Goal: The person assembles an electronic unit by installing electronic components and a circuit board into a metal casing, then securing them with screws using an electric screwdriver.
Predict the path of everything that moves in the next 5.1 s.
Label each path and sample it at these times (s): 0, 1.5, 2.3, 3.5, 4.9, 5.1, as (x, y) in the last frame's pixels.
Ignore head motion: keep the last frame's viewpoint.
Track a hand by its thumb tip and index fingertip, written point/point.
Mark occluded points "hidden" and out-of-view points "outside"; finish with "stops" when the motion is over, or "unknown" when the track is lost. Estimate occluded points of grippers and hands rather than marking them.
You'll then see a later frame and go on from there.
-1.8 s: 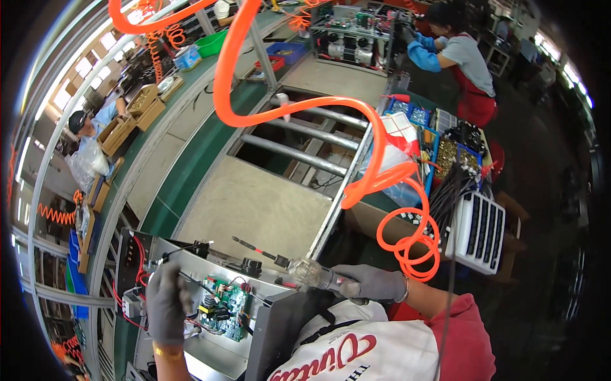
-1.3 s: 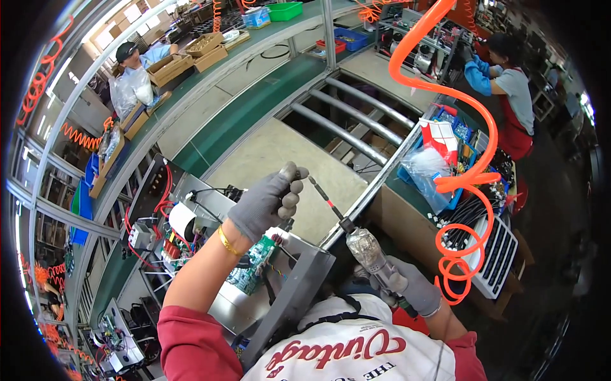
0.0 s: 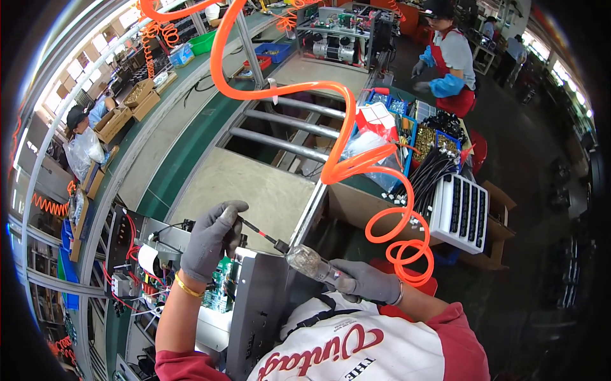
power screwdriver: (317, 268) (355, 282) (355, 280) (367, 287) (404, 327) (395, 331)
left hand: (232, 208)/(244, 209) (251, 303)/(236, 311) (245, 302)/(235, 300) (193, 300)/(204, 291) (310, 344)/(327, 332) (309, 348)/(320, 338)
right hand: (332, 282)/(319, 277) (371, 293)/(367, 287) (372, 293)/(368, 285) (378, 301)/(378, 300) (427, 329)/(410, 326) (415, 335)/(406, 331)

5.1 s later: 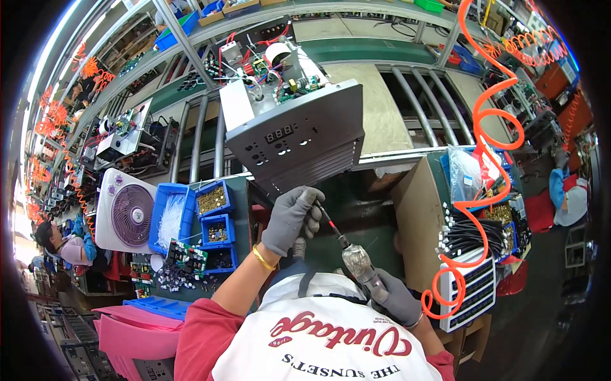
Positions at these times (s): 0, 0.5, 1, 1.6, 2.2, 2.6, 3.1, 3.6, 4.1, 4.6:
power screwdriver: (363, 268) (316, 241) (306, 239) (300, 240) (290, 239) (320, 254) (328, 262) (335, 265) (337, 263) (350, 269)
left hand: (310, 188)/(320, 199) (271, 186)/(282, 192) (281, 193)/(275, 184) (280, 190)/(275, 184) (280, 190)/(275, 184) (223, 215)/(221, 214) (217, 232)/(215, 234) (213, 224)/(210, 225) (196, 222)/(199, 224) (288, 213)/(292, 208)
right hand: (372, 285)/(363, 284) (320, 257)/(320, 255) (307, 256)/(310, 251) (300, 254)/(304, 254) (299, 248)/(290, 255) (323, 272)/(322, 274) (332, 278)/(331, 278) (331, 287)/(335, 278) (346, 287)/(350, 264) (352, 290)/(352, 281)

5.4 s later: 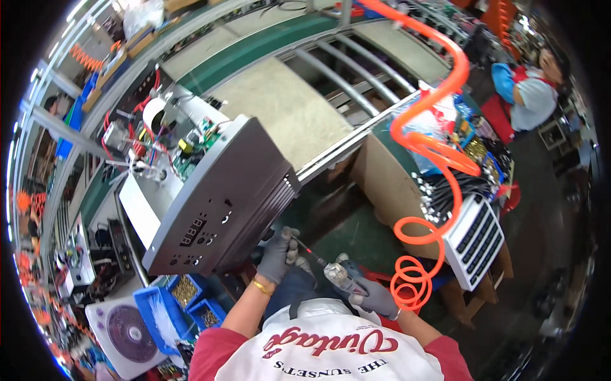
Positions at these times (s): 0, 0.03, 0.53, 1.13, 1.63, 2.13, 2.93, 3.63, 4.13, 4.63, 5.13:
power screwdriver: (342, 279) (342, 277) (347, 236) (309, 199) (295, 197) (289, 194) (288, 229) (290, 232) (288, 236) (287, 236) (284, 238)
brass screw: hidden hidden (304, 203) (276, 168) (263, 173) hidden hidden hidden hidden hidden hidden
left hand: (282, 230)/(292, 236) (284, 229)/(294, 234) (303, 215)/(304, 214) (284, 235)/(272, 228) (276, 232)/(265, 226) (278, 230)/(261, 224) (266, 247)/(265, 242) (257, 251)/(254, 243) (255, 256)/(260, 251) (256, 257)/(253, 250) (254, 256)/(253, 250)
right hand: (349, 300)/(346, 289) (349, 296)/(346, 283) (354, 251)/(346, 237) (315, 215)/(305, 196) (304, 212)/(292, 197) (296, 211)/(287, 193) (302, 242)/(285, 226) (304, 242)/(288, 227) (303, 245)/(286, 231) (301, 246)/(285, 233) (299, 247)/(282, 234)

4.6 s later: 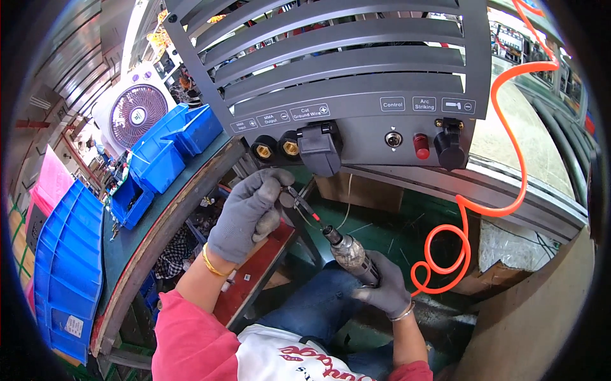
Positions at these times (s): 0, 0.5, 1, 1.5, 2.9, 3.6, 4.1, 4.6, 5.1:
power screwdriver: (354, 259) (348, 256) (345, 254) (374, 242) (355, 212) (355, 216) (302, 236) (297, 224) (283, 211)
brass screw: (284, 188) (283, 183) (324, 163) (354, 149) hidden hidden hidden hidden hidden
left hand: (269, 178)/(286, 180) (269, 172)/(287, 181) (276, 170)/(291, 178) (222, 138)/(250, 143) (212, 126)/(235, 129) (232, 175)/(246, 174) (215, 156)/(239, 165) (233, 144)/(246, 150) (247, 134)/(250, 142)
right hand: (348, 296)/(359, 255) (344, 293)/(353, 252) (343, 291)/(350, 251) (353, 280)/(365, 238) (339, 247)/(357, 207) (335, 250)/(355, 208) (299, 271)/(309, 227) (296, 258)/(302, 223) (276, 243)/(287, 208)

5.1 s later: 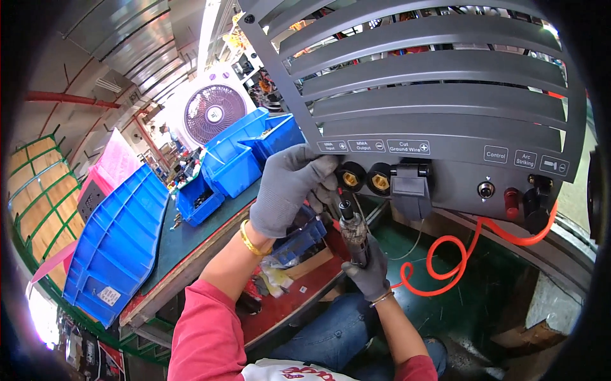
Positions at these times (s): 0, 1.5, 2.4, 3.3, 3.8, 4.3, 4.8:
power screwdriver: (354, 234) (352, 228) (350, 231) (351, 228) (400, 280) outside hidden
grey metal casing with electronics: (430, 95) (430, 95) (430, 95) (430, 95) (430, 95) (426, 34) hidden
left hand: (332, 157)/(333, 164) (365, 241)/(358, 218) (317, 182)/(313, 153) (310, 145)/(325, 139) (329, 164)/(338, 167) (327, 184)/(340, 183) outside
right hand: (341, 265)/(359, 232) (336, 255)/(356, 222) (342, 264)/(356, 231) (340, 257)/(359, 225) (396, 310)/(416, 282) unknown

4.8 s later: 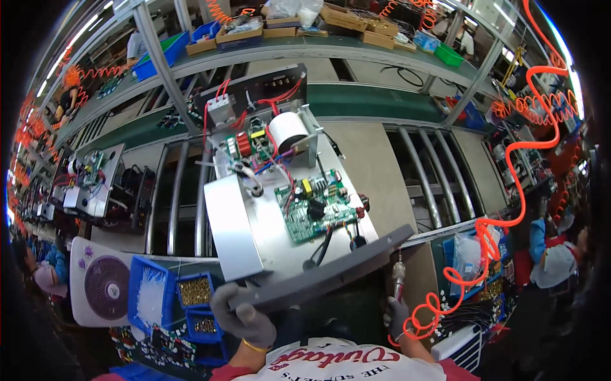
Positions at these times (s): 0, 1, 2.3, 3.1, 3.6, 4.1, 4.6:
power screwdriver: (398, 280) (395, 220) stops
grey metal casing with electronics: (291, 200) (268, 171) (307, 153) (338, 164) (352, 154) (347, 155) (330, 156)
left hand: (240, 311)/(229, 286) (131, 222)/(144, 207) (185, 121)/(203, 130) (231, 102)/(229, 98) (368, 192)/(369, 175) (357, 188)/(356, 178) (364, 190)/(365, 179)
right hand: (390, 299)/(392, 300) (360, 154)/(365, 136) (397, 115)/(398, 109) (430, 166)/(435, 164) (400, 191)/(396, 180) (398, 158)/(399, 152) (408, 139)/(411, 126)

